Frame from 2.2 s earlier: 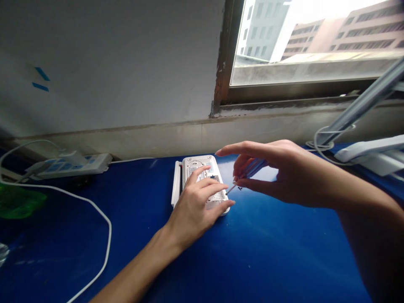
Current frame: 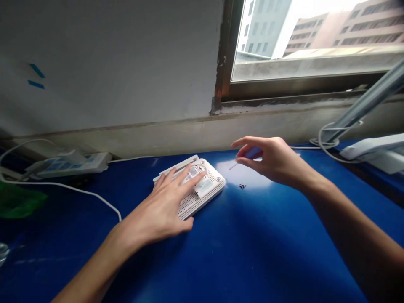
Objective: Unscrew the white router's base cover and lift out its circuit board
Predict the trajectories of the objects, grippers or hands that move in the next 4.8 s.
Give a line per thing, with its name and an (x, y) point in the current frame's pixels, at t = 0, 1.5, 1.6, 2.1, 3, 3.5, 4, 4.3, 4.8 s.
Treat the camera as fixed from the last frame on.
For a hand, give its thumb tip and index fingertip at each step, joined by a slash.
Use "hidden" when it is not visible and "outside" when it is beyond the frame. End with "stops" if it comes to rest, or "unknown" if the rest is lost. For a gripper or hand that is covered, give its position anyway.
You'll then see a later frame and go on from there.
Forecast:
white perforated router base cover: (194, 187) (192, 199) stops
white router shell with antennas: (193, 191) (192, 204) stops
clear-handled screwdriver with red collar: (249, 156) (219, 189) (220, 187) (227, 186) (220, 195) (220, 195) (214, 200) (213, 201) (210, 207)
left hand: (194, 217)/(204, 173) (190, 198)/(195, 194) (187, 193)/(189, 190) (159, 173)/(164, 170) (189, 204)/(200, 198) (189, 203)/(199, 201) (194, 204)/(195, 202) (196, 204)/(196, 202) (198, 207)/(190, 202)
right hand: (236, 159)/(231, 149) (211, 197)/(213, 188) (212, 196)/(214, 188) (214, 194)/(216, 186) (214, 197)/(207, 194) (217, 198)/(209, 195) (209, 205)/(208, 200) (208, 207)/(207, 203) (206, 213)/(202, 209)

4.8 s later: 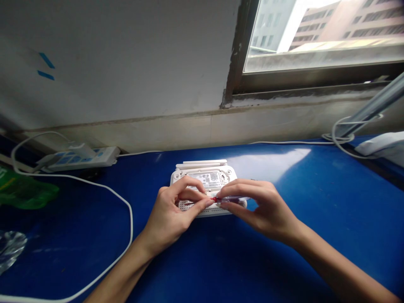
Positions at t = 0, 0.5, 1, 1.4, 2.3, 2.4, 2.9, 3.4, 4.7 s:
clear-handled screwdriver with red collar: (226, 199) (244, 177) (263, 176) (269, 179) (274, 194) (275, 193) (268, 195) (262, 196) (266, 192)
left hand: (213, 200)/(206, 195) (203, 195)/(199, 172) (205, 218)/(203, 173) (214, 223)/(212, 172) (217, 222)/(218, 173) (217, 221)/(218, 173) (218, 215)/(216, 167) (215, 217)/(213, 166) (212, 230)/(221, 176)
right hand: (223, 206)/(218, 202) (242, 182)/(233, 178) (259, 180)/(252, 177) (265, 186)/(253, 181) (270, 203)/(259, 200) (268, 203)/(258, 201) (259, 202)/(246, 200) (252, 202)/(239, 201) (253, 197)/(240, 193)

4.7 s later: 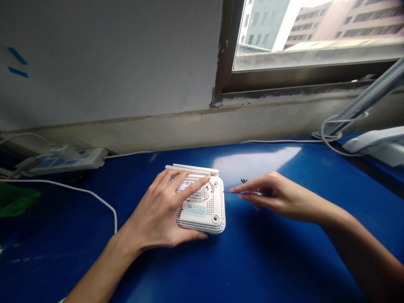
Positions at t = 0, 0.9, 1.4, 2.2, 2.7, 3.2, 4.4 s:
white perforated router base cover: (191, 200) (189, 190) (189, 189) (195, 187) (195, 185) hidden (196, 184)
white router shell with antennas: (191, 204) (188, 196) (189, 195) (192, 191) (192, 190) hidden (192, 189)
clear-handled screwdriver with red collar: (254, 193) (245, 182) (247, 181) (248, 201) (248, 200) (248, 203) (239, 202)
left hand: (200, 233)/(209, 178) (203, 217)/(199, 166) (183, 214)/(193, 178) (202, 229)/(204, 179) (205, 223)/(204, 177) unknown
right hand: (239, 198)/(229, 194) (230, 184)/(223, 181) (236, 187)/(227, 176) (241, 209)/(229, 205) (240, 207)/(228, 203) (240, 210)/(227, 206) (236, 207)/(236, 218)

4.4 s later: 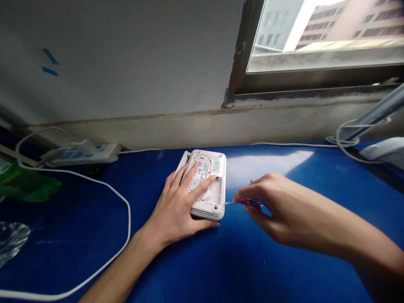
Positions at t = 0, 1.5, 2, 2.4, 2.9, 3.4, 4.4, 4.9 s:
white perforated router base cover: (206, 183) (205, 186) (206, 188) (205, 192) (203, 187) (199, 179) (163, 168) (162, 177)
white router shell with antennas: (203, 187) (203, 189) (206, 193) (205, 197) (207, 205) stops
clear-handled screwdriver with red collar: (250, 202) (254, 186) (252, 192) (249, 198) (255, 210) stops
left hand: (213, 222)/(215, 176) (203, 218)/(214, 173) (198, 218)/(208, 171) (194, 224)/(203, 173) (189, 216)/(194, 159) (183, 187)/(186, 169) (145, 150)/(144, 144) (145, 154)/(146, 147)
right hand: (248, 207)/(247, 217) (247, 187)/(240, 177) (246, 190)/(240, 178) (248, 196)/(236, 178) (243, 201)/(226, 175) (230, 183)/(225, 163) (198, 160)/(191, 153) (207, 165)/(190, 158)

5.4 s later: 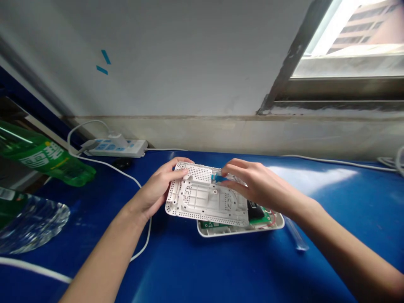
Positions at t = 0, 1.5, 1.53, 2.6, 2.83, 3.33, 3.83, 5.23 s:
white perforated router base cover: (207, 195) (210, 206) (211, 206) (288, 191) (325, 195) (339, 192) (336, 195) (357, 193)
white router shell with antennas: (243, 221) (243, 221) (243, 221) (243, 221) (243, 221) (243, 221) (247, 209) (237, 205)
left hand: (193, 170)/(193, 164) (206, 170)/(198, 170) (206, 170)/(198, 170) (245, 161)/(234, 157) (295, 163)/(280, 157) (303, 242)/(282, 182) (302, 255)/(291, 188) (234, 232)/(239, 188)
right hand: (221, 183)/(221, 178) (227, 187)/(226, 190) (227, 188)/(226, 189) (333, 183)/(330, 183) (341, 169)/(332, 160) (361, 179)/(351, 172) (355, 178)/(350, 175) unknown

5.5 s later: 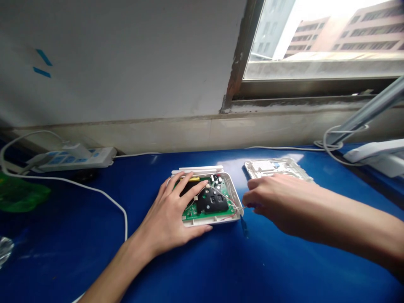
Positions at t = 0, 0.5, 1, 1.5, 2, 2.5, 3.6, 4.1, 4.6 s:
white router shell with antennas: (205, 199) (208, 198) (207, 198) (205, 198) (203, 200) (204, 202) (205, 208) stops
green circuit board: (203, 198) (203, 198) (203, 198) (203, 198) (203, 198) (201, 202) (188, 186) (190, 180) (190, 179)
clear-handled screwdriver with red collar: hidden (262, 206) (254, 206) (246, 205) (249, 218) stops
strip of blue tape: (232, 216) (248, 219) (246, 220) (246, 220) hidden hidden hidden hidden hidden
left hand: (205, 224)/(207, 183) (201, 218)/(205, 181) (197, 218)/(199, 187) (197, 218)/(198, 186) (198, 219)/(198, 188) (195, 215)/(193, 177) (175, 175)/(167, 155) (173, 175)/(170, 165) (150, 163)/(161, 151)

